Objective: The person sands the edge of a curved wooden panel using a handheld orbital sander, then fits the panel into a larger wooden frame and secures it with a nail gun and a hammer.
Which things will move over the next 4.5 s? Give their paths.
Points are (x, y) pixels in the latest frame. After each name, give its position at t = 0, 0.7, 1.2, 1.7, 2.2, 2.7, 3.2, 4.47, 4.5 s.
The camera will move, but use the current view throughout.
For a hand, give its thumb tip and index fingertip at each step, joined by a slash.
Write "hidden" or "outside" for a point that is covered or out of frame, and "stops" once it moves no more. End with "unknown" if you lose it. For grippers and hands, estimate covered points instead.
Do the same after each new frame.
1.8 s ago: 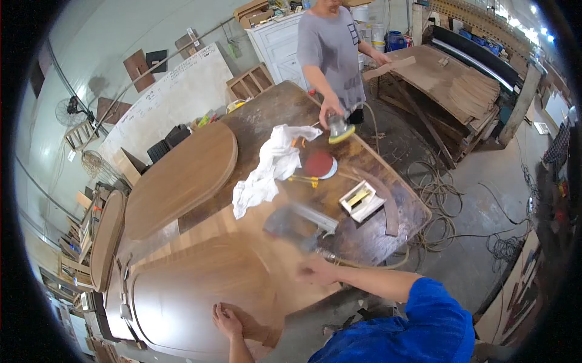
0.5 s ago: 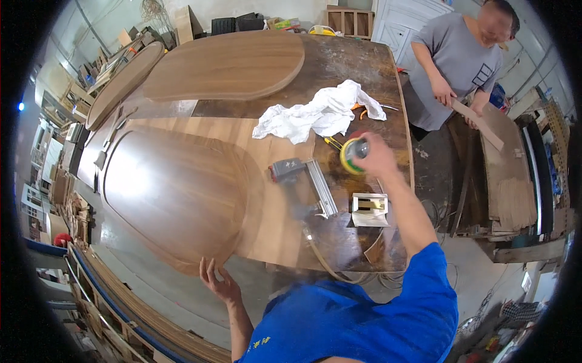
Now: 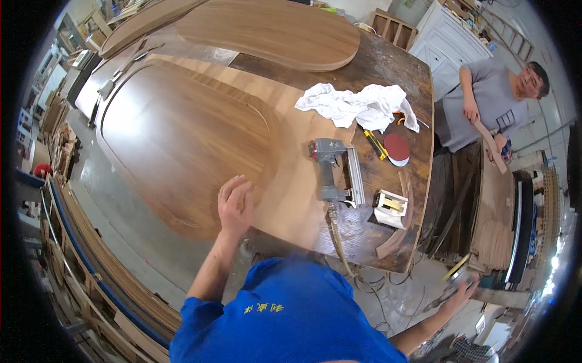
orbital sander with yellow pad: (460, 272) (305, 300) (303, 293) (291, 304) (293, 308) (304, 285) (313, 272) stops
curved wooden edge strip: (270, 120) (281, 147) (280, 122) (304, 207) (318, 214) (328, 223) (329, 223) (322, 214) (322, 214)
left hand: (248, 193)/(249, 184) (278, 131)/(285, 134) (285, 141)/(294, 128) (302, 219)/(307, 219) (299, 247)/(318, 249) (314, 252)/(336, 255) (315, 245)/(336, 247) (313, 254)/(333, 254) (313, 253)/(333, 254)
right hand: (465, 280)/(473, 273) (304, 306)/(320, 306) (301, 298)/(316, 298) (286, 307)/(299, 309) (287, 311)/(298, 314) (298, 290)/(303, 291) (304, 272)/(311, 276) (305, 278)/(309, 281) (306, 279)/(310, 281)

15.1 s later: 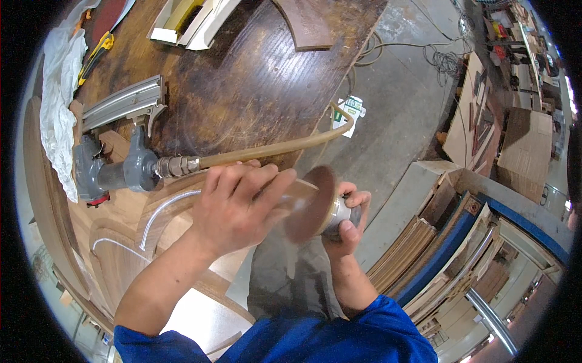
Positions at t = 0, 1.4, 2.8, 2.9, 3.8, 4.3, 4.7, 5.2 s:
orbital sander with yellow pad: (323, 209) (327, 207) (325, 207) (325, 207) (326, 205) (374, 223) (401, 239) (465, 80)
curved wooden edge strip: (193, 193) (193, 193) (193, 193) (192, 193) (191, 193) (189, 190) (182, 189) (107, 168)
left hand: (287, 210)/(289, 174) (288, 210)/(291, 173) (290, 211)/(291, 172) (290, 211)/(291, 172) (286, 208)/(292, 171) (284, 205)/(292, 169) (292, 202)/(299, 162) (249, 203)/outside
right hand: (342, 222)/(348, 201) (346, 220)/(351, 199) (345, 221)/(350, 199) (344, 222)/(351, 199) (347, 220)/(352, 197) (380, 230)/(391, 216) (403, 242)/(418, 232) (485, 83)/(484, 63)

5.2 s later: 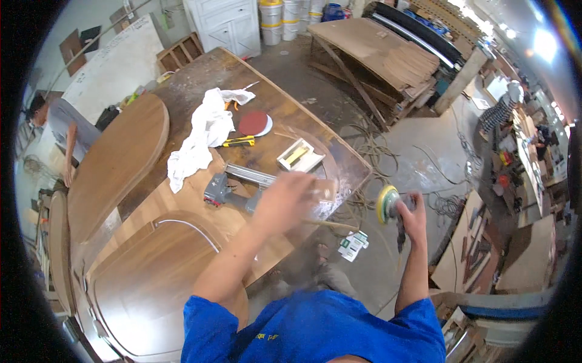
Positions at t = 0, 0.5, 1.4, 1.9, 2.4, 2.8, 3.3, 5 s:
orbital sander with yellow pad: (392, 205) (305, 119) (291, 128) stops
curved wooden edge strip: (296, 192) (272, 223) (245, 232) (231, 268) (209, 258) (184, 230) (180, 220) (192, 223)
left hand: (312, 206)/(313, 178) (261, 195)/(235, 181) (218, 232)/(201, 220) (203, 271)/(186, 261) (188, 257)/(175, 243) (161, 238)/(152, 224) (160, 230)/(155, 219) (159, 231)/(154, 219)
right hand: (398, 204)/(407, 196) (299, 115)/(305, 101) (302, 127)/(302, 111) (288, 121)/(289, 107) (244, 271)/(237, 249) (219, 253)/(222, 237) (202, 239)/(207, 224) (229, 266)/(239, 255)

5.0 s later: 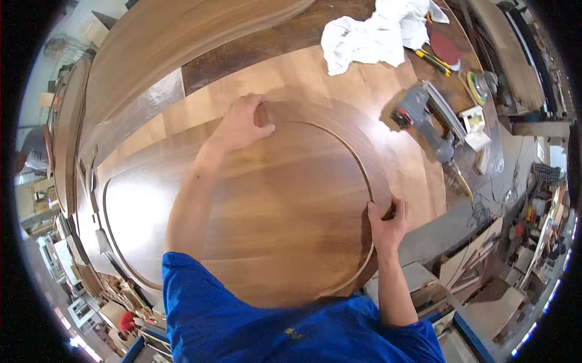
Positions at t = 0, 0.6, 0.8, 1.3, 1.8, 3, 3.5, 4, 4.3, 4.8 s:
curved wooden edge strip: (344, 130) (347, 133) (344, 136) (340, 139) (344, 144) (335, 139) (336, 136) (343, 138) (350, 147) (350, 156)
left hand: (269, 124)/(261, 101) (281, 111)/(270, 104) (272, 111)/(265, 105) (282, 120)/(287, 107) (293, 120)/(297, 109) (272, 124)/(263, 114) (268, 120)/(261, 113) (280, 111)/(283, 104) (294, 109)/(290, 106) (285, 106)/(280, 105)
right hand: (371, 206)/(390, 196) (376, 207)/(393, 200) (376, 211)/(390, 199) (378, 218)/(388, 199) (381, 216)/(385, 184) (382, 218)/(385, 192) (382, 218)/(386, 190) (380, 214)/(385, 190) (378, 214)/(385, 194) (380, 219)/(384, 209)

